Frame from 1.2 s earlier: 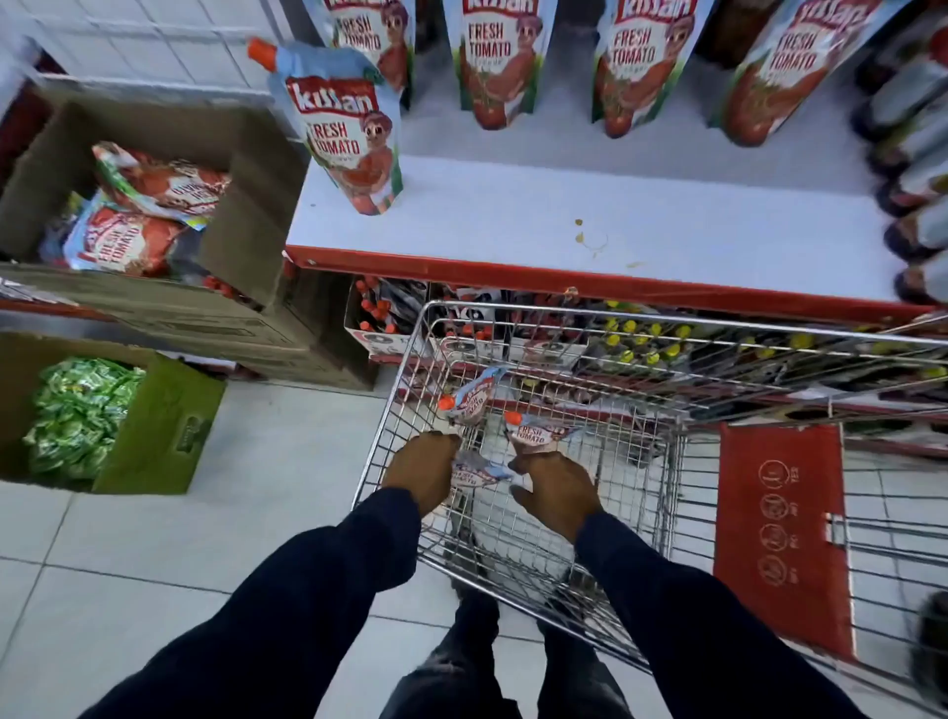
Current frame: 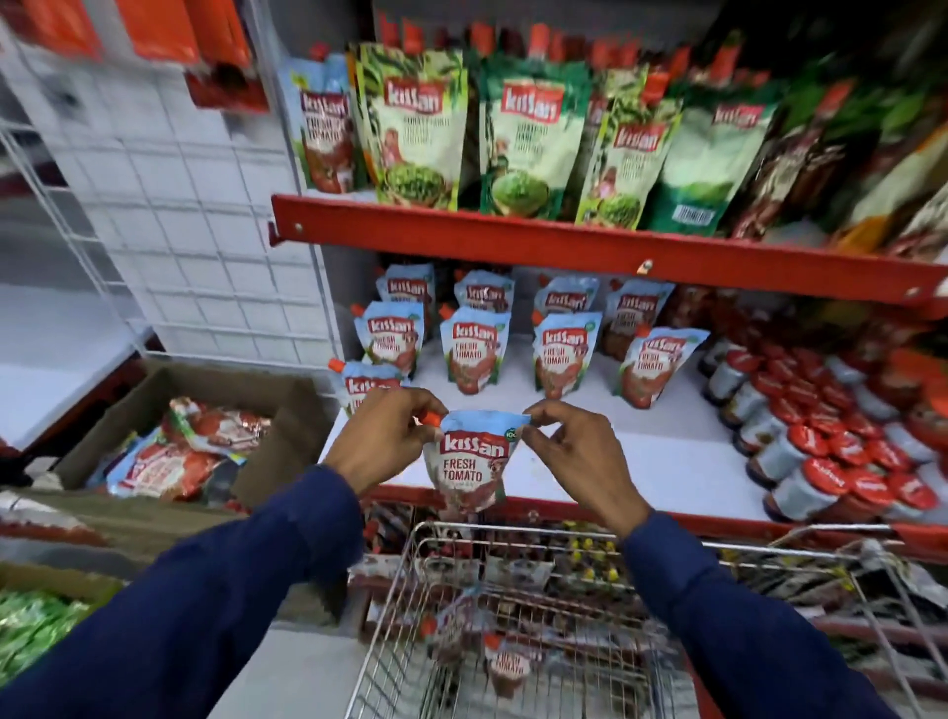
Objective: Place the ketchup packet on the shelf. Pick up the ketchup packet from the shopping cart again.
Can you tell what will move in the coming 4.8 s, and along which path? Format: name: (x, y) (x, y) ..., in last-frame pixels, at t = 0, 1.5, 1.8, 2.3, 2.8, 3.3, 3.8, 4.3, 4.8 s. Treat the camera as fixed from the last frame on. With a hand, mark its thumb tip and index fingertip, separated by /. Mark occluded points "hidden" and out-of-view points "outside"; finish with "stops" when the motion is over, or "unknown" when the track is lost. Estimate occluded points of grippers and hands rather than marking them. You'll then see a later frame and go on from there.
Kissan tomato ketchup pouch: (472, 460) (468, 413) stops
Kissan tomato ketchup pouch: (510, 663) (510, 663) (510, 663) (518, 654) (542, 654) (592, 523) (588, 428) (581, 426) (571, 426)
left hand: (435, 432)/(442, 419) (481, 548)/(495, 475) (487, 645)/(509, 575) (473, 657)/(497, 632) (493, 636)/(517, 629) (553, 488)/(565, 479) (543, 405)/(558, 391) (538, 403)/(554, 389) (551, 469)/(549, 410)
right hand: (523, 428)/(523, 426) (533, 538)/(551, 463) (558, 651)/(567, 569) (567, 656)/(552, 656) (584, 614)/(571, 621) (642, 471)/(633, 475) (633, 389)/(625, 390) (625, 389)/(620, 390) (609, 465)/(615, 406)

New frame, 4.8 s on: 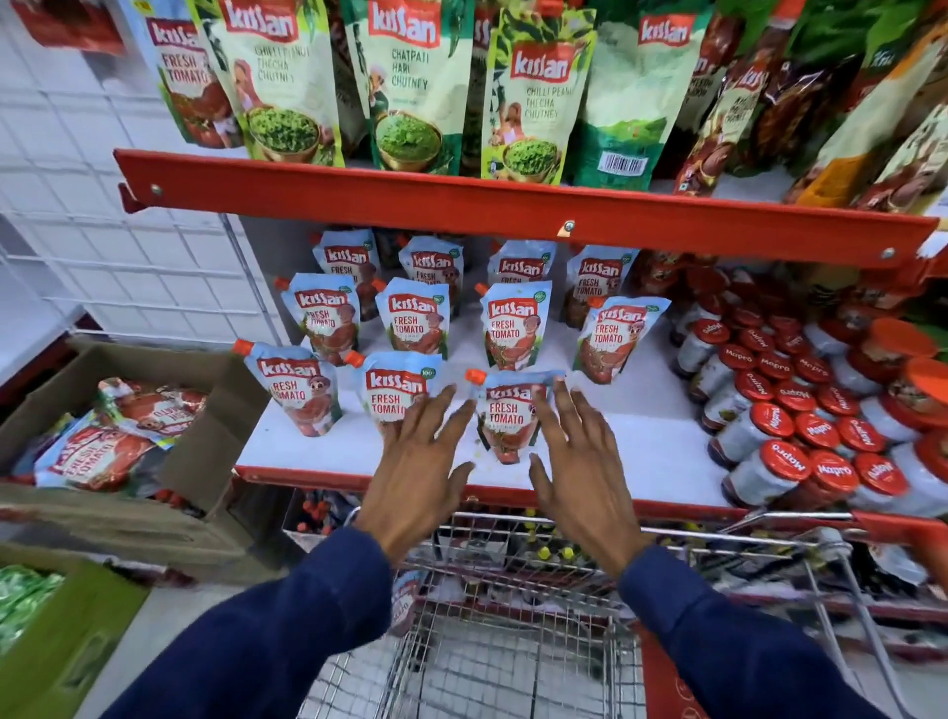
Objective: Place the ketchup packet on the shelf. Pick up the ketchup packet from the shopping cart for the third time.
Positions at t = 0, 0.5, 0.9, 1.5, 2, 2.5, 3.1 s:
Kissan tomato ketchup pouch: (404, 600) (404, 600) (390, 597) (423, 598) (540, 531) (635, 428) (645, 420)
left hand: (470, 462)/(469, 397) (381, 661)/(372, 577) (364, 626)/(367, 607) (382, 593)/(398, 580) (507, 499)/(509, 485) (589, 393)/(599, 388) (598, 386)/(615, 377)
right hand: (537, 456)/(545, 391) (462, 624)/(441, 560) (439, 579)/(417, 565) (467, 565)/(457, 561) (593, 488)/(588, 490) (691, 396)/(683, 394) (699, 385)/(692, 382)

